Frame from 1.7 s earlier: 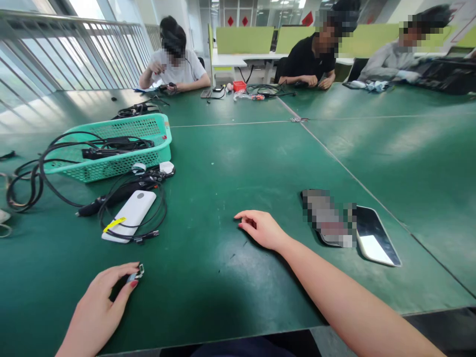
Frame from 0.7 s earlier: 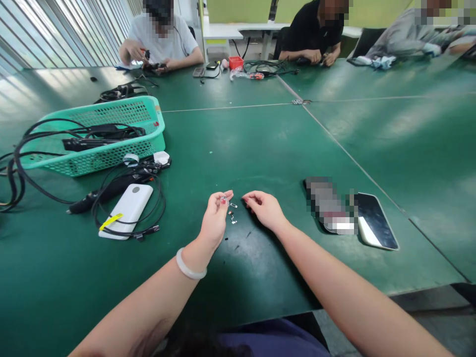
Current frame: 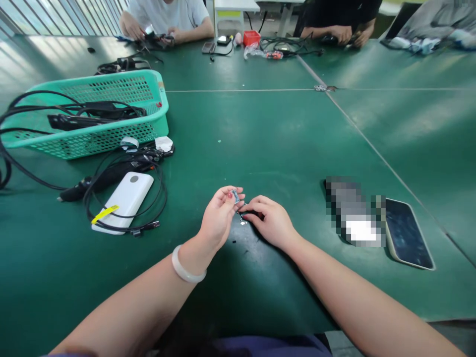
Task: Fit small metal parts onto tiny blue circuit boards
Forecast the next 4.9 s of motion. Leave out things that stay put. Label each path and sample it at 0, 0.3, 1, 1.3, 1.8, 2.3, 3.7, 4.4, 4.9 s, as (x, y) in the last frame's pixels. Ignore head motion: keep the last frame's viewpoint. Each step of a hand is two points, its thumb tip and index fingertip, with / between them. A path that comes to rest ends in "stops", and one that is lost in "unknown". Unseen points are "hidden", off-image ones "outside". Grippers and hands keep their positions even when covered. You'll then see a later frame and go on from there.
tiny blue circuit board: (236, 196) (240, 200) (248, 207) (247, 203) (249, 204) (250, 205) (235, 194) (232, 192) (245, 200)
left hand: (234, 191)/(234, 191) (241, 193)/(240, 190) (258, 212)/(254, 197) (254, 209)/(252, 193) (254, 209)/(254, 196) (257, 213)/(253, 199) (234, 193)/(232, 188) (234, 192)/(230, 186) (251, 205)/(241, 195)
right hand: (243, 215)/(238, 213) (246, 213)/(245, 219) (255, 203)/(254, 210) (255, 205)/(253, 205) (256, 205)/(256, 208) (257, 203)/(257, 208) (254, 206)/(248, 200) (239, 213)/(236, 213) (254, 202)/(252, 209)

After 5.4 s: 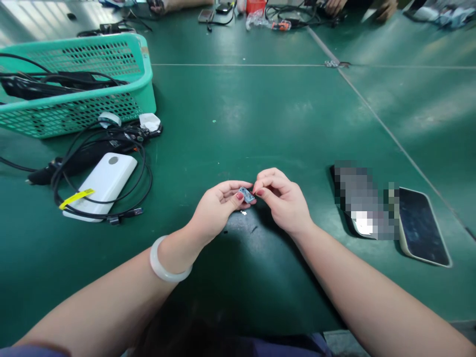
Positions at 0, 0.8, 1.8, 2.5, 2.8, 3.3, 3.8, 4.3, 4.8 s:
tiny blue circuit board: (247, 195) (233, 179) (246, 197) (240, 189) (235, 184) (241, 189) (241, 191) (242, 190) (230, 179)
small silver metal clip: (243, 212) (243, 212) (249, 196) hidden hidden hidden hidden hidden hidden
left hand: (250, 191)/(250, 186) (229, 179)/(231, 175) (253, 203)/(246, 194) (247, 191)/(239, 186) (240, 184)/(231, 180) (248, 192)/(237, 186) (250, 195)/(237, 190) (249, 195)/(238, 189) (234, 181)/(226, 177)
right hand: (255, 186)/(254, 194) (247, 202)/(244, 200) (253, 194)/(251, 200) (251, 194)/(243, 190) (232, 226)/(229, 221) (255, 192)/(252, 194) (255, 195)/(254, 200) (254, 196)/(249, 195) (241, 192)/(239, 195)

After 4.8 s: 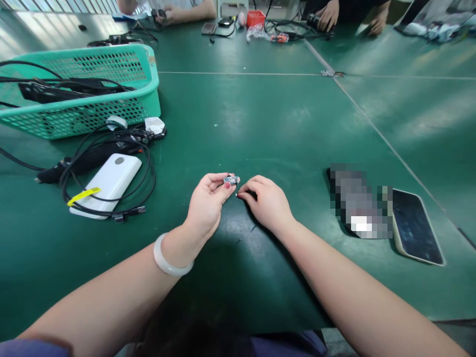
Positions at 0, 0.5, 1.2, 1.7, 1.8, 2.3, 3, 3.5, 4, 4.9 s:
tiny blue circuit board: (231, 179) (234, 182) (241, 187) (246, 191) (245, 193) (245, 191) (126, 246) (119, 245) (221, 182) (229, 194)
small rectangular metal frame: hidden hidden hidden hidden hidden hidden hidden (127, 257) (233, 219) (233, 219)
left hand: (235, 181)/(227, 177) (238, 182)/(230, 178) (244, 190)/(237, 184) (250, 196)/(242, 190) (251, 197)/(242, 190) (248, 194)/(240, 187) (131, 237)/(128, 234) (122, 247)/(126, 238) (224, 183)/(229, 179) (233, 190)/(232, 185)
right hand: (241, 193)/(239, 195) (245, 196)/(241, 201) (262, 193)/(259, 199) (263, 185)/(258, 192) (258, 187)/(253, 194) (262, 184)/(255, 187) (259, 187)/(251, 185) (258, 187)/(250, 186) (256, 191)/(247, 192) (246, 203)/(244, 208)

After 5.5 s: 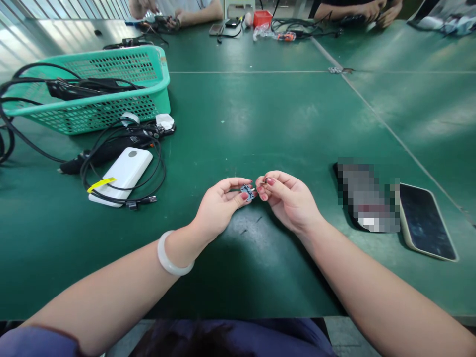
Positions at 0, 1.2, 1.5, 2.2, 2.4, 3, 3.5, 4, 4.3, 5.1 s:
left hand: (254, 193)/(250, 183) (258, 198)/(255, 186) (256, 196)/(255, 184) (257, 198)/(257, 185) (256, 196)/(257, 183) (261, 204)/(261, 185) (262, 205)/(260, 185) (261, 205)/(257, 187) stops
right hand: (266, 179)/(266, 181) (255, 188)/(254, 191) (255, 187)/(256, 193) (252, 188)/(262, 199) (252, 188)/(258, 195) (251, 189)/(261, 197) (253, 185)/(261, 196) (251, 186)/(259, 195) stops

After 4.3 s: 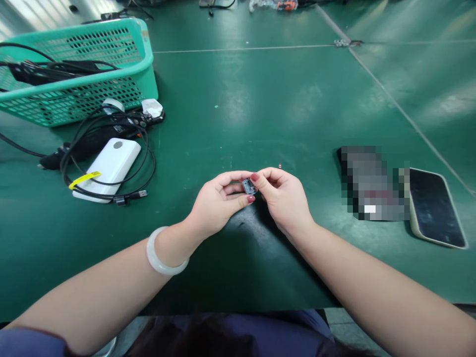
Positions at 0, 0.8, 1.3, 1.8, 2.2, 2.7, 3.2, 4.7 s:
tiny blue circuit board: (248, 187) (247, 186) (242, 185) (237, 178) (236, 179) (246, 184) (246, 186) (245, 190)
left hand: (257, 198)/(252, 178) (256, 197)/(251, 178) (255, 191)/(249, 179) (244, 178)/(240, 169) (244, 178)/(241, 165) (250, 189)/(252, 172) (251, 192)/(252, 176) (252, 197)/(252, 180)
right hand: (247, 176)/(253, 185) (247, 173)/(252, 185) (238, 177)/(248, 188) (271, 165)/(271, 168) (250, 178)/(249, 174) (250, 181)/(247, 181) (249, 183)/(249, 185) (244, 186)/(251, 187)

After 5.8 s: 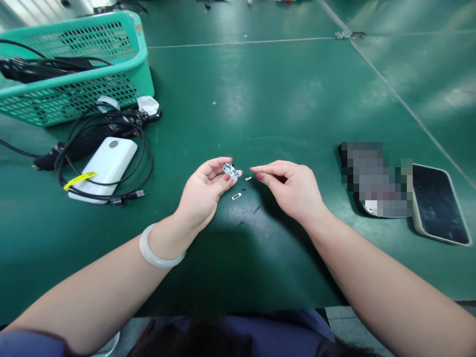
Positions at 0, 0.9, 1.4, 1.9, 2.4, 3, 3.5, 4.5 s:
tiny blue circuit board: (231, 173) (235, 174) (237, 175) (228, 169) (234, 174) (237, 176) (239, 177) (239, 180)
left hand: (237, 175)/(231, 164) (234, 171)/(234, 165) (241, 177)/(235, 172) (225, 169)/(223, 165) (233, 173)/(230, 169) (240, 178)/(235, 172) (246, 180)/(237, 173) (246, 184)/(239, 177)
right hand: (255, 176)/(248, 174) (252, 169)/(252, 176) (244, 170)/(240, 170) (282, 167)/(279, 160) (283, 163)/(277, 161) (267, 165)/(264, 166) (250, 173)/(238, 174) (252, 174)/(242, 160)

